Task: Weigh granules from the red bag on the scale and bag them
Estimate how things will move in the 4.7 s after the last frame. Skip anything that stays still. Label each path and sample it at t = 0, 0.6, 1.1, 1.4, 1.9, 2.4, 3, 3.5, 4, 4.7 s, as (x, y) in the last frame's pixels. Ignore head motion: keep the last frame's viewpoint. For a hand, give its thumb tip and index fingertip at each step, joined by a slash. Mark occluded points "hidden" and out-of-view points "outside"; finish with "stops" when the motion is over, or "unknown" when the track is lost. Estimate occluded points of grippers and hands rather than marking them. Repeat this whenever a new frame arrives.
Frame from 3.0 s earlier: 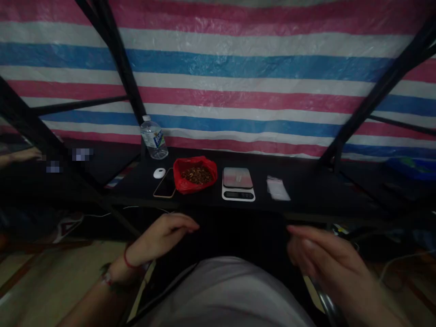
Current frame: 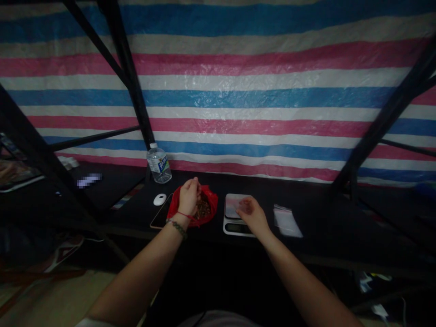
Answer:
small clear plastic cup: (243, 207) (223, 220) (216, 227) (218, 227) (217, 227) (217, 224) (218, 225) (218, 222) (217, 220) (227, 213)
handful of brown granules: hidden (211, 206) (205, 211) (207, 214) (208, 217) (209, 217) (212, 221) (212, 220) (213, 220) (226, 211)
left hand: (197, 178)/(198, 187) (210, 194)/(211, 200) (205, 200)/(208, 206) (209, 202)/(212, 209) (210, 205)/(213, 212) (209, 204)/(213, 212) (210, 203)/(214, 213) (213, 207)/(217, 203) (209, 204)/(217, 202) (191, 185)/(188, 196)
right hand: (237, 211)/(241, 201) (219, 225)/(221, 217) (211, 233)/(216, 226) (213, 233)/(217, 227) (212, 233)/(216, 227) (211, 232)/(217, 225) (212, 234)/(219, 227) (214, 229)/(220, 223) (213, 229)/(219, 221) (224, 220)/(227, 210)

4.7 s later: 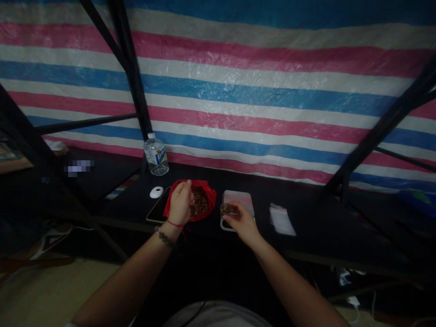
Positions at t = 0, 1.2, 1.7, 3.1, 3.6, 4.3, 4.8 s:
small clear plastic cup: (228, 210) (245, 199) (244, 201) (241, 203) stops
small clear zip bag: (282, 220) (282, 220) (282, 220) (275, 219) (244, 218) (224, 218) (224, 222)
handful of brown granules: (228, 209) hidden (245, 200) (241, 203) stops
left hand: (192, 180)/(188, 191) (251, 197)/(248, 196) (224, 195)/(225, 197) (216, 213)/(220, 205) (221, 211)/(223, 207) (225, 212)/(223, 216) (225, 220)/(223, 224)
right hand: (223, 216)/(226, 207) (237, 203)/(240, 197) (242, 203)/(244, 197) (278, 209)/(272, 202) (253, 215)/(244, 207) (223, 223)/(222, 217) (228, 219)/(228, 226)

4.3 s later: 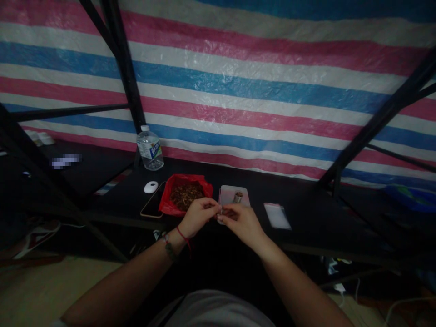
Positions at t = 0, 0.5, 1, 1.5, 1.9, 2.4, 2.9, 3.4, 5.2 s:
left hand: (222, 206)/(221, 211) (223, 214)/(221, 218) (217, 215)/(215, 220) (223, 219)/(221, 223) (224, 229)/(225, 208) (225, 226)/(224, 211) (225, 233)/(225, 208) (221, 220)/(218, 202) unknown
right hand: (220, 217)/(220, 211) (226, 213)/(225, 220) (231, 210)/(230, 214) (226, 219)/(220, 223) (224, 220)/(219, 219) (230, 219)/(219, 219) (224, 225)/(219, 214) (238, 198)/(244, 185) (234, 203)/(234, 192)

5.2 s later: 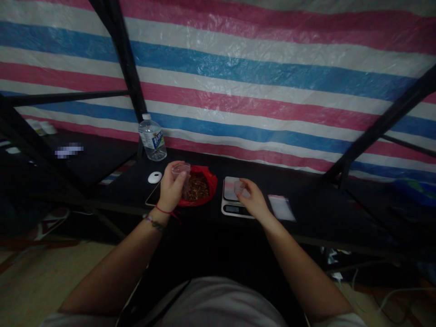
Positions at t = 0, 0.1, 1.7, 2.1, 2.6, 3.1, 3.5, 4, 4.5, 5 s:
small clear zip bag: hidden (177, 172) (166, 167) (167, 168) (169, 169) stops
right hand: (238, 194)/(238, 183) (241, 193)/(240, 183) (240, 186)/(239, 180) (227, 177)/(225, 170) (194, 199)/(184, 188) (192, 186)/(186, 187) (190, 174)/(190, 175) (196, 170)/(196, 170) (193, 166)/(192, 173) (190, 160)/(192, 171)

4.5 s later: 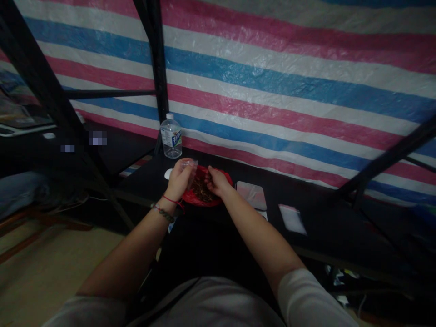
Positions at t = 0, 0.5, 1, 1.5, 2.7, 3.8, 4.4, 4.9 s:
right hand: (209, 167)/(207, 173) (208, 162)/(209, 172) (250, 179)/(254, 186) (245, 183)/(249, 188) (246, 184)/(245, 185) (246, 193)/(246, 195) (256, 186)/(254, 182) (255, 190)/(251, 181)

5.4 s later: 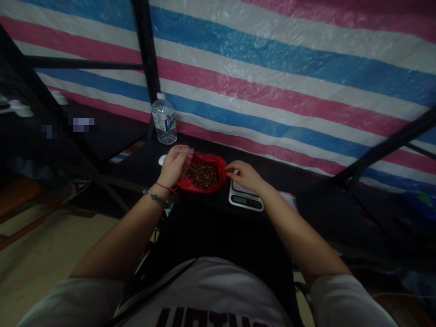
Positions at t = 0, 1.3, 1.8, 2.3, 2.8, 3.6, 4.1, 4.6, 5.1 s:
small clear zip bag: (186, 156) hidden hidden hidden (196, 171) stops
right hand: (228, 174)/(224, 171) (209, 173)/(203, 172) (210, 176)/(204, 176) (208, 173)/(203, 172) (211, 178)/(207, 175) (213, 176)/(209, 176) (252, 168)/(250, 167) (253, 173)/(249, 171) (253, 173)/(249, 172)

